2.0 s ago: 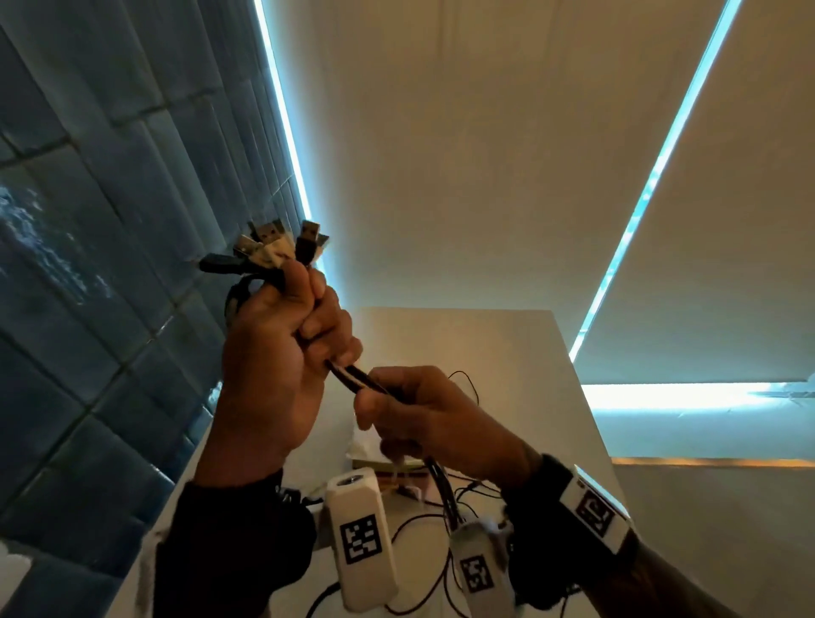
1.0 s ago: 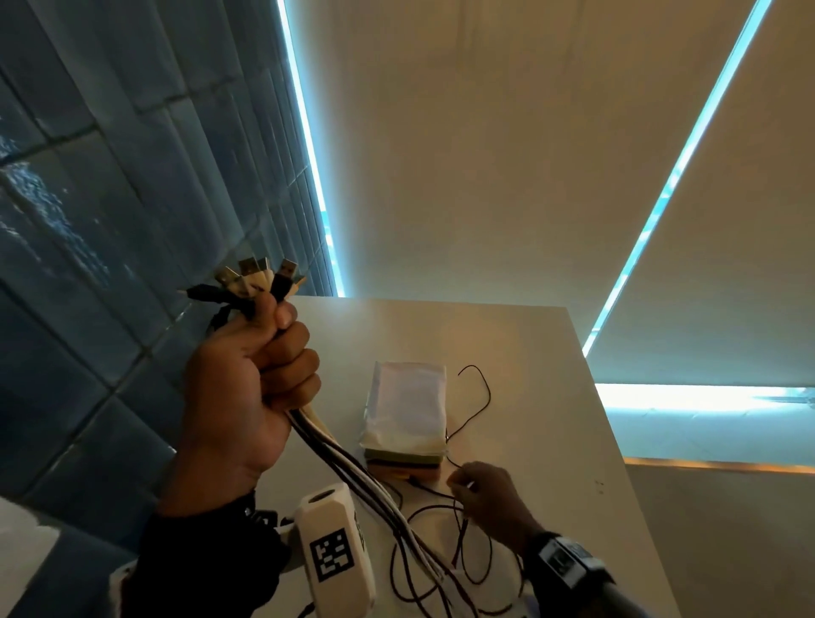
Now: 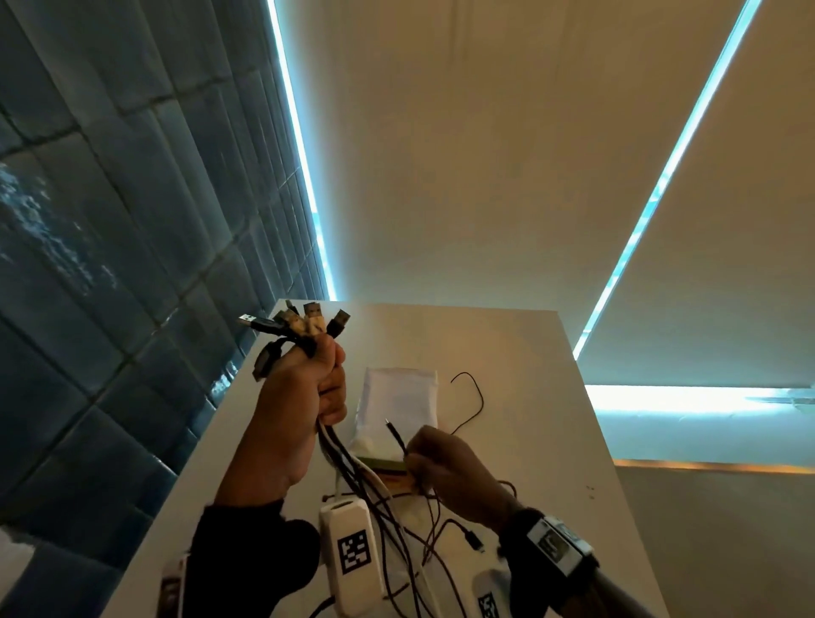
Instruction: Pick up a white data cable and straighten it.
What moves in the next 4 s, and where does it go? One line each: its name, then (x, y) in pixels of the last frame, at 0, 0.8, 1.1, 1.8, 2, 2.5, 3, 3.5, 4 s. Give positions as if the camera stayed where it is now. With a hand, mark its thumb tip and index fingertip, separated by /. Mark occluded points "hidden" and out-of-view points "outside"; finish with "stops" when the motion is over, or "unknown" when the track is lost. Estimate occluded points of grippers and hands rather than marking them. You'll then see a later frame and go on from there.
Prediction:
bundle of black and white data cables: (336, 449) (380, 450) (366, 435) (353, 439) (351, 442) (367, 418) (340, 431) (325, 437) (393, 428)
thick black data cable: (430, 503) (415, 442) (404, 411) (421, 451) (427, 400) (400, 401) (417, 427) (429, 443) (437, 397)
left hand: (330, 336)/(340, 363) (387, 340)/(401, 363) (339, 311)/(353, 353) (308, 313)/(302, 359) (316, 322)/(304, 352) (340, 305)/(355, 341) (294, 292)/(293, 330) (273, 294)/(268, 330) (388, 323)/(399, 351)
right hand: (410, 458)/(410, 464) (396, 376)/(390, 383) (408, 406)/(405, 427) (446, 457)/(444, 479) (452, 407)/(446, 425) (418, 419)/(418, 433) (466, 443)/(470, 471) (530, 468)/(531, 495) (451, 419)/(443, 430)

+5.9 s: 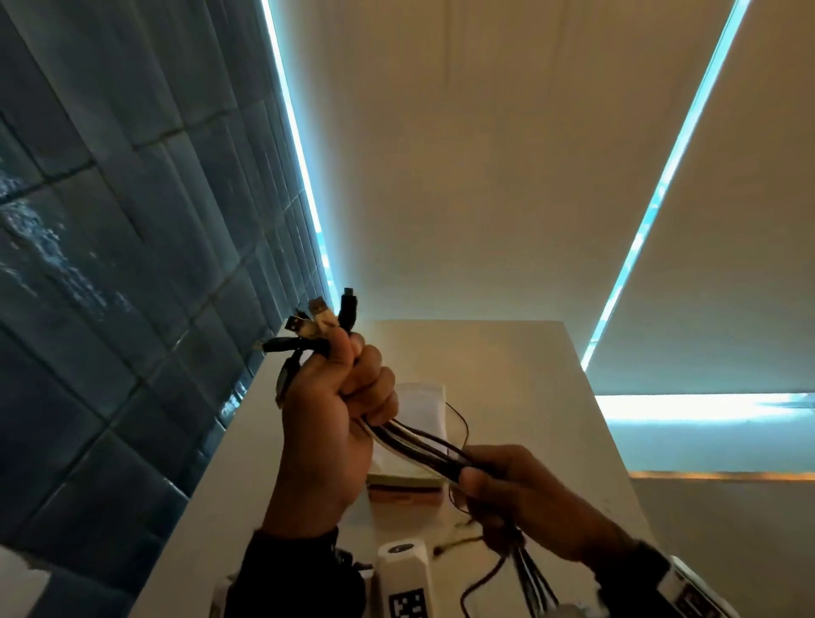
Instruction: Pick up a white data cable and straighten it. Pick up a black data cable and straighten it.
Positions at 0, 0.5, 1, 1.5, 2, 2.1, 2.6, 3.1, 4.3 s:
bundle of black and white data cables: (401, 442) (394, 458) (400, 482) (371, 490) (420, 480) (431, 475) (431, 471) (410, 471) (405, 493)
thin black data cable: (463, 436) (463, 436) (463, 436) (461, 490) (451, 470) (454, 494) (457, 494) (455, 509) (479, 411)
left hand: (344, 322)/(351, 362) (324, 340)/(332, 367) (373, 356)/(376, 387) (364, 376)/(362, 408) (420, 371)/(436, 374) (432, 369)/(441, 364) (405, 357)/(428, 356) (377, 348)/(388, 374) (411, 363)/(429, 385)

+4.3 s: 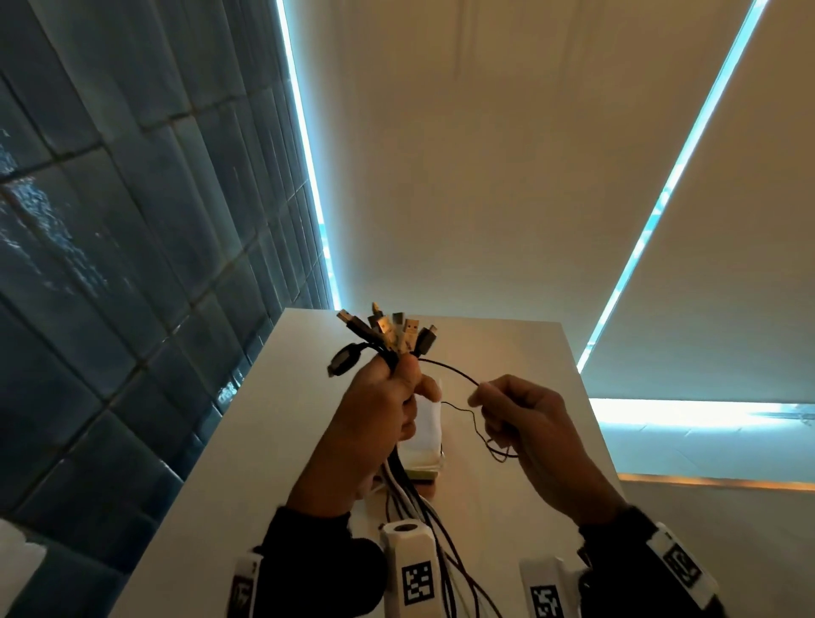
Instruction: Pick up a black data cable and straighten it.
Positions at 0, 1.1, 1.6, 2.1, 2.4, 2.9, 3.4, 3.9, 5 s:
bundle of black and white data cables: (400, 482) hidden hidden hidden (416, 442) (423, 434) (428, 442) (418, 383) (430, 389)

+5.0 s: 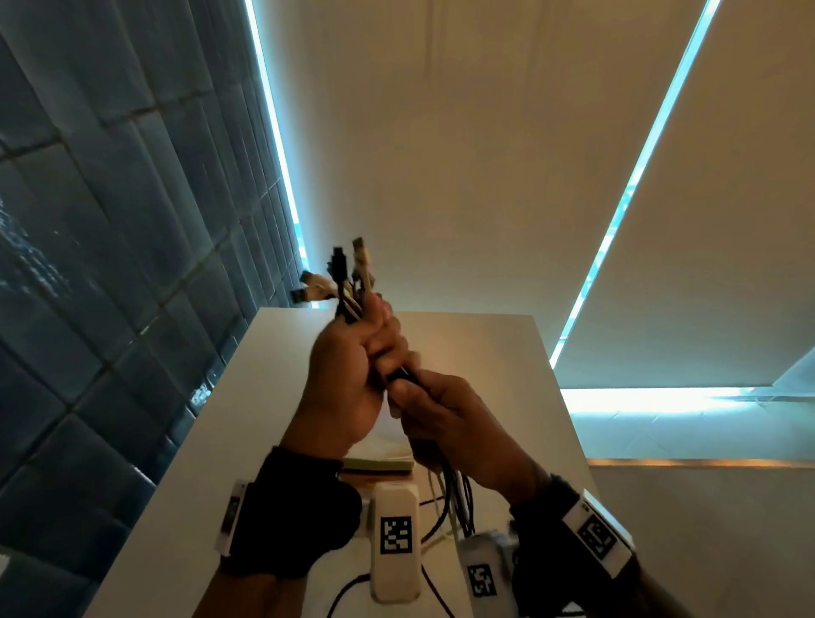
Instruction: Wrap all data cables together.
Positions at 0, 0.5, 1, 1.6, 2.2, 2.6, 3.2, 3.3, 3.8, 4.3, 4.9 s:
bundle of black and white data cables: (397, 376) (375, 374) (438, 429) (384, 399) (416, 430) (404, 406) (400, 388) (387, 382) (383, 358) (362, 379) (370, 383)
left hand: (378, 291)/(387, 319) (306, 253)/(298, 273) (414, 303)/(397, 333) (345, 288)/(345, 311) (426, 347)/(435, 387) (454, 408)/(442, 398) (434, 352)/(425, 394) (418, 335)/(399, 383) (409, 318)/(411, 363) (363, 318)/(378, 352) (380, 319)/(380, 355)

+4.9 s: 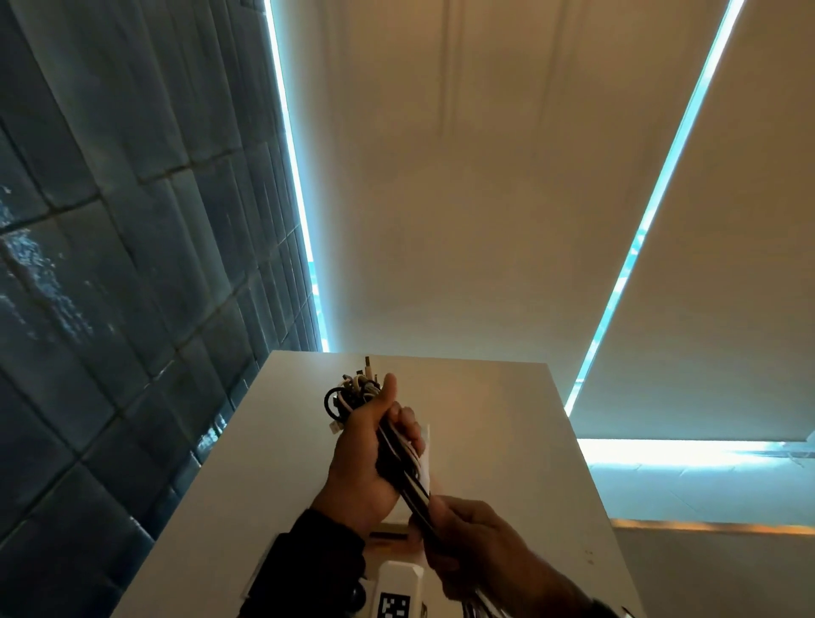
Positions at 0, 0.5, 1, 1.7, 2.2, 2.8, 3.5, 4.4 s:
bundle of black and white data cables: (386, 446) (376, 471) (421, 486) (379, 464) (393, 452) (359, 418) (416, 483) (424, 459)
left hand: (397, 377)/(396, 416) (416, 409)/(396, 450) (472, 502)/(472, 476) (405, 414)/(400, 456) (438, 430)/(440, 440) (375, 369)/(365, 391) (465, 469)/(463, 479) (470, 483)/(465, 460)
right hand: (426, 495)/(413, 534) (481, 490)/(503, 524) (439, 456)/(434, 458) (503, 445)/(485, 458) (405, 488)/(393, 463) (421, 555)/(389, 551) (478, 453)/(484, 458) (446, 397)/(450, 400)

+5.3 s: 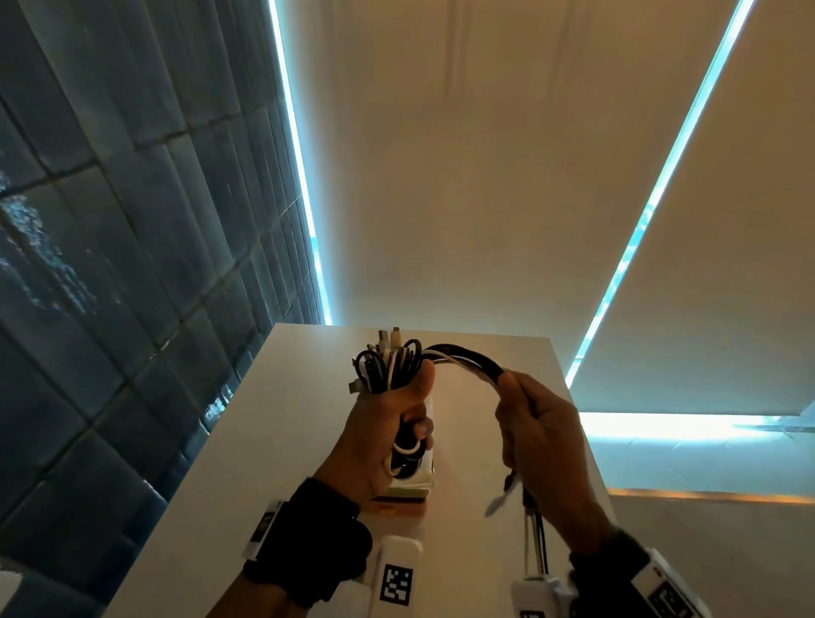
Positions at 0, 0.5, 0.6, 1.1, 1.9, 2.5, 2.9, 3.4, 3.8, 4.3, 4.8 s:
bundle of black and white data cables: (399, 401) (389, 378) (389, 372) (365, 379) (383, 426) (401, 443) (373, 440) (385, 430) (382, 427) (355, 404) (339, 385)
left hand: (433, 370)/(426, 386) (425, 341)/(431, 347) (423, 340)/(422, 355) (402, 358)/(379, 363) (421, 433)/(414, 420) (440, 478)/(448, 455) (411, 445)/(410, 435) (432, 416)/(418, 416) (396, 390)/(427, 392) (384, 382)/(380, 383) (372, 376)/(361, 371)
right hand: (503, 379)/(481, 391) (416, 420)/(399, 379) (418, 419)/(406, 382) (465, 406)/(420, 426) (441, 447)/(434, 462) (432, 433)/(429, 407) (448, 419)/(447, 443) (459, 341)/(447, 351) (385, 374)/(372, 367) (381, 420)/(389, 421) (436, 431)/(400, 448)

